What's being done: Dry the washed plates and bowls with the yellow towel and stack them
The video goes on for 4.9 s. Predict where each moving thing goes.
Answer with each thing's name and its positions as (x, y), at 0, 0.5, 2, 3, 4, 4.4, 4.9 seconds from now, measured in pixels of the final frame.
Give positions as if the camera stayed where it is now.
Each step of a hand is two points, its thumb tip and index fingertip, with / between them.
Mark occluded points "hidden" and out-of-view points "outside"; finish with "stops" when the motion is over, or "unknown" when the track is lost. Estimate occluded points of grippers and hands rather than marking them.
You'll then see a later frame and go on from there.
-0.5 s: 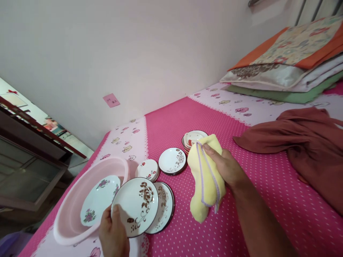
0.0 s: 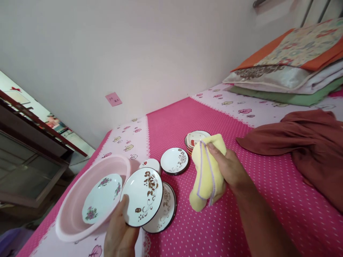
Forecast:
yellow towel: (207, 173) (187, 175) (173, 195) (163, 202) (154, 205) (172, 206) (169, 205)
black-rimmed plate with dark brown flowers: (141, 197) (161, 198) (176, 215) (144, 191) (132, 193) (148, 200) (149, 207)
left hand: (128, 194)/(130, 187) (142, 191)/(154, 182) (165, 190)/(171, 183) (137, 191)/(142, 181) (121, 195)/(120, 188) (127, 189)/(132, 188) (134, 187)/(143, 191)
right hand: (205, 143)/(202, 152) (186, 158)/(182, 169) (170, 179)/(162, 171) (158, 173)/(158, 169) (150, 181)/(149, 182) (161, 183)/(157, 181) (160, 184)/(157, 178)

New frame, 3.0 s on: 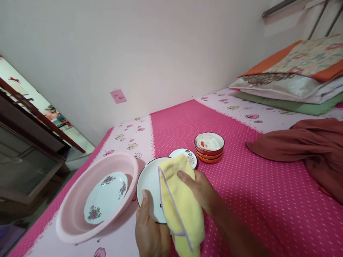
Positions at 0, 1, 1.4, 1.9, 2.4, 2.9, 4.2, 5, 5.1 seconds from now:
yellow towel: (181, 203) (170, 206) (191, 207) (187, 207) (174, 210) (207, 211) (221, 206) stops
black-rimmed plate with dark brown flowers: (158, 191) (147, 192) (166, 200) (168, 208) (151, 187) (177, 209) (179, 160) (184, 159) (183, 159)
left hand: (150, 190)/(153, 180) (133, 193)/(131, 186) (141, 188)/(144, 186) (149, 185)/(156, 190) (133, 186)/(141, 184) (161, 195)/(161, 204) (169, 163)/(171, 167) (174, 164)/(173, 167) (171, 164)/(170, 169)
right hand: (176, 172)/(172, 168) (168, 180)/(162, 182) (180, 183)/(172, 181) (178, 184)/(171, 177) (168, 191)/(162, 190) (213, 240)/(187, 196) (213, 189)/(213, 184) (212, 188)/(212, 184) (211, 187)/(211, 182)

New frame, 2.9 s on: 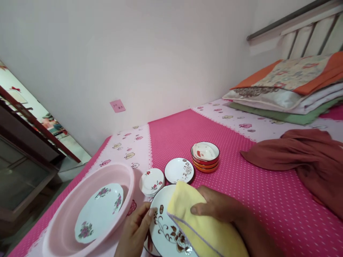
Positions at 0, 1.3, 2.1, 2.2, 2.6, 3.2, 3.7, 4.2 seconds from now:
yellow towel: (203, 225) (220, 220) (221, 220) (221, 220) (216, 217) (211, 216) (218, 218) (218, 216)
black-rimmed plate with dark brown flowers: (173, 223) (176, 170) (180, 169) stops
left hand: (157, 208)/(158, 217) (166, 173)/(169, 177) (171, 175)/(171, 177) (169, 174)/(168, 179) (156, 202)/(152, 206) (149, 203)/(147, 209) (149, 225)/(141, 231) unknown
right hand: (208, 256)/(182, 208) (211, 201)/(211, 195) (210, 199)/(210, 195) (209, 198)/(209, 194) (206, 188)/(201, 173) (203, 187)/(193, 171) (207, 189)/(206, 182) (208, 188)/(208, 183)

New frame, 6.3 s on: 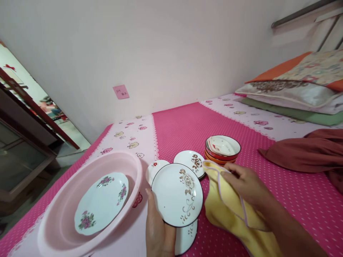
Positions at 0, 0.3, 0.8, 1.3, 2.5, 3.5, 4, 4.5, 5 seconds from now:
yellow towel: (233, 211) (234, 199) (245, 193) (192, 205) (200, 216) (218, 216) (185, 212) (210, 221) (183, 214)
black-rimmed plate with tan rose pattern: (177, 195) (182, 197) (193, 200) hidden (181, 197) (191, 217) (162, 192) (186, 226) (158, 195)
left hand: (152, 187)/(160, 176) (159, 186)/(165, 176) (172, 187)/(181, 178) unknown
right hand: (221, 171)/(224, 178) (228, 163)/(213, 164) (243, 158)/(233, 157) (185, 204)/(176, 193) (204, 204)/(199, 212) (201, 184)/(194, 181) (187, 181)/(181, 177) (198, 189)/(186, 185) (184, 183)/(176, 181)

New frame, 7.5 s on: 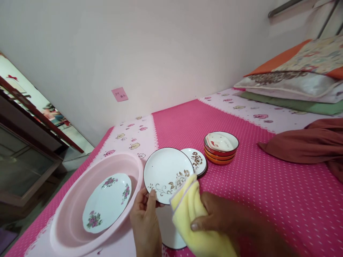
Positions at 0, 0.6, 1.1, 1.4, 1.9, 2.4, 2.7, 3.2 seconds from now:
yellow towel: (196, 220) (220, 219) (232, 212) (239, 208) (241, 204) (243, 204) (243, 204) (246, 210)
black-rimmed plate with tan rose pattern: (168, 176) (168, 175) (167, 177) (181, 178) (191, 168) (189, 160) stops
left hand: (154, 188)/(152, 186) (158, 187)/(155, 187) (161, 188)/(156, 190) (175, 189)/(169, 189) (185, 176)/(180, 179) (183, 169)/(180, 178) (181, 168)/(180, 175) (167, 182)/(168, 183)
right hand: (191, 225)/(184, 216) (213, 194)/(209, 194) unknown

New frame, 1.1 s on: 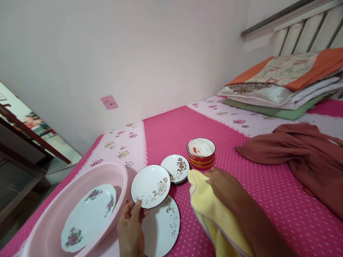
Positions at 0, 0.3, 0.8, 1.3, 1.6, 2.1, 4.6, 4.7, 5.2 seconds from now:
yellow towel: (210, 216) (216, 211) (217, 207) (218, 207) (217, 207) (220, 212) (229, 206) (213, 221) (159, 239)
black-rimmed plate with tan rose pattern: (151, 186) (165, 186) (176, 175) (175, 167) stops
black-rimmed plate with pale rose pattern: (160, 226) (160, 226) (160, 226) (160, 226) (160, 226) (160, 226) (168, 226) (169, 226) (174, 216)
left hand: (143, 198)/(140, 200) (157, 198)/(153, 198) (167, 184)/(164, 187) (167, 177)/(164, 186) (166, 175)/(165, 182) (152, 190)/(153, 192) (152, 217)/(153, 210) (152, 216)/(152, 209) (149, 222)/(147, 206)

